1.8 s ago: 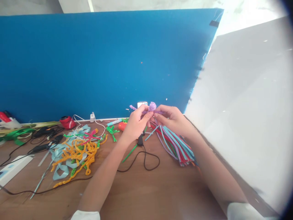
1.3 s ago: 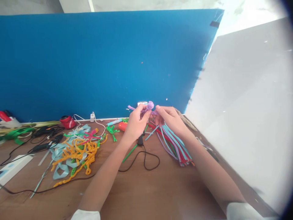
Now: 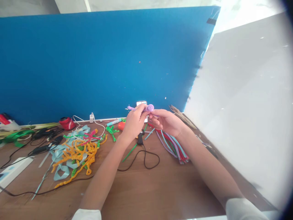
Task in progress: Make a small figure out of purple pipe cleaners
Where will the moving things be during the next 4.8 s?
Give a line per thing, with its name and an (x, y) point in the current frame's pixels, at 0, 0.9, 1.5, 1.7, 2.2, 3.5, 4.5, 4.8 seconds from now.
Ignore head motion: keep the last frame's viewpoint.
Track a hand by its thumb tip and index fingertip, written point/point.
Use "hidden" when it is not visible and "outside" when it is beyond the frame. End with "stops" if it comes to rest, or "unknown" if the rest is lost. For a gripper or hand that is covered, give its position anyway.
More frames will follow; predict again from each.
left hand: (149, 110)/(148, 113) (148, 110)/(148, 113) (149, 111)/(150, 115) (149, 111)/(149, 115) (147, 109)/(148, 112) (149, 112)/(148, 115) (146, 111)/(148, 114) (150, 114)/(147, 120)
right hand: (151, 112)/(151, 118) (153, 107)/(152, 119) (152, 113)/(154, 119) (152, 114)/(155, 121) (153, 108)/(152, 117) (151, 112)/(152, 119) (152, 110)/(152, 117) (152, 118)/(158, 124)

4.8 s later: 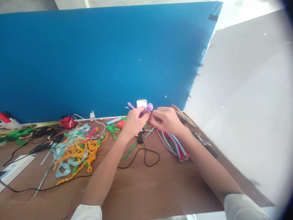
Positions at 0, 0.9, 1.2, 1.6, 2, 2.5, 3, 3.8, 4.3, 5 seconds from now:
left hand: (150, 112)/(147, 119) (148, 110)/(150, 115) (148, 114)/(147, 119) (149, 108)/(147, 112) (148, 111)/(149, 115) (147, 113)/(145, 118) (147, 110)/(148, 112) (148, 111)/(146, 115) (148, 111)/(149, 113) (149, 108)/(145, 113)
right hand: (152, 117)/(158, 123) (152, 114)/(157, 121) (152, 117)/(156, 123) (152, 106)/(154, 118) (151, 111)/(153, 119) (150, 116)/(156, 122) (153, 108)/(154, 117) (151, 113)/(157, 121) (153, 110)/(154, 116) (152, 110)/(156, 118)

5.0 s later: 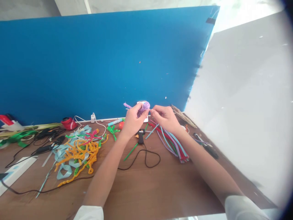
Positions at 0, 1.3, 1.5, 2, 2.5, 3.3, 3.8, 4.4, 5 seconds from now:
right hand: (152, 111)/(156, 119) (149, 111)/(152, 121) (150, 110)/(151, 117) (150, 113)/(155, 119) (149, 114)/(154, 122) (151, 119)/(156, 124) (151, 110)/(152, 118) (149, 118)/(154, 123) (151, 115)/(155, 118)

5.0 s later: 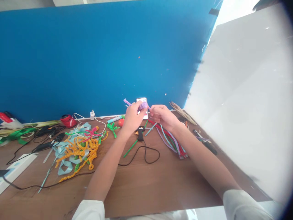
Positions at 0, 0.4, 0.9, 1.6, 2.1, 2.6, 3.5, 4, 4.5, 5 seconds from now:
purple pipe cleaner figure: (144, 106) (142, 107) (142, 104) (143, 105) (145, 106) (146, 104) (144, 103) (149, 108) (146, 103) (151, 104)
left hand: (148, 107)/(144, 112) (146, 108)/(142, 114) (147, 105)/(142, 111) (147, 106)/(142, 112) (150, 108)/(147, 112) (150, 106)/(150, 109) (149, 105)/(147, 109) (152, 111)/(147, 117) (150, 107)/(150, 107) (149, 107)/(151, 107)
right hand: (151, 112)/(154, 115) (148, 114)/(151, 119) (150, 109)/(152, 115) (148, 107)/(150, 115) (153, 110)/(159, 118) (152, 103)/(154, 113) (151, 107)/(153, 113) (153, 118)/(159, 122) (153, 110)/(155, 116) (152, 107)/(154, 112)

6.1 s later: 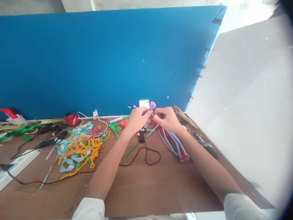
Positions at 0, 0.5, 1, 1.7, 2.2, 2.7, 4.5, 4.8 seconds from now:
purple pipe cleaner figure: (152, 108) (151, 104) (152, 109) (154, 105) (151, 106) (149, 110) (138, 126) (133, 124)
left hand: (153, 111)/(150, 118) (152, 108)/(150, 113) (154, 109)/(150, 119) (148, 106)/(147, 107) (144, 103)/(143, 107) (150, 105)/(150, 102) (137, 129)/(137, 127) unknown
right hand: (154, 116)/(157, 121) (154, 110)/(154, 118) (153, 116)/(158, 122) (158, 105)/(158, 110) (156, 107)/(157, 112) (154, 110)/(154, 114) (161, 120)/(163, 120) (164, 125)/(165, 123)

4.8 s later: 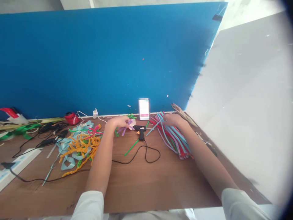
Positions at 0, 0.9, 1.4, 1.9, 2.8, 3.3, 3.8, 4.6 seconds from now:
purple pipe cleaner figure: (132, 123) (116, 120) (116, 123) stops
light blue pipe cleaner: hidden hidden hidden (162, 121) (158, 117) (158, 115) (151, 106) (145, 102)
light blue pipe cleaner: (154, 127) (154, 127) (154, 127) (154, 127) (156, 121) (158, 118) (154, 103) (163, 94)
right hand: (163, 123)/(165, 122) (166, 123)/(167, 121) (164, 122)/(167, 119) (166, 121)/(166, 119) (165, 120)/(165, 119) (163, 116)/(166, 117) (152, 112)/(153, 115) (158, 106)/(154, 104)

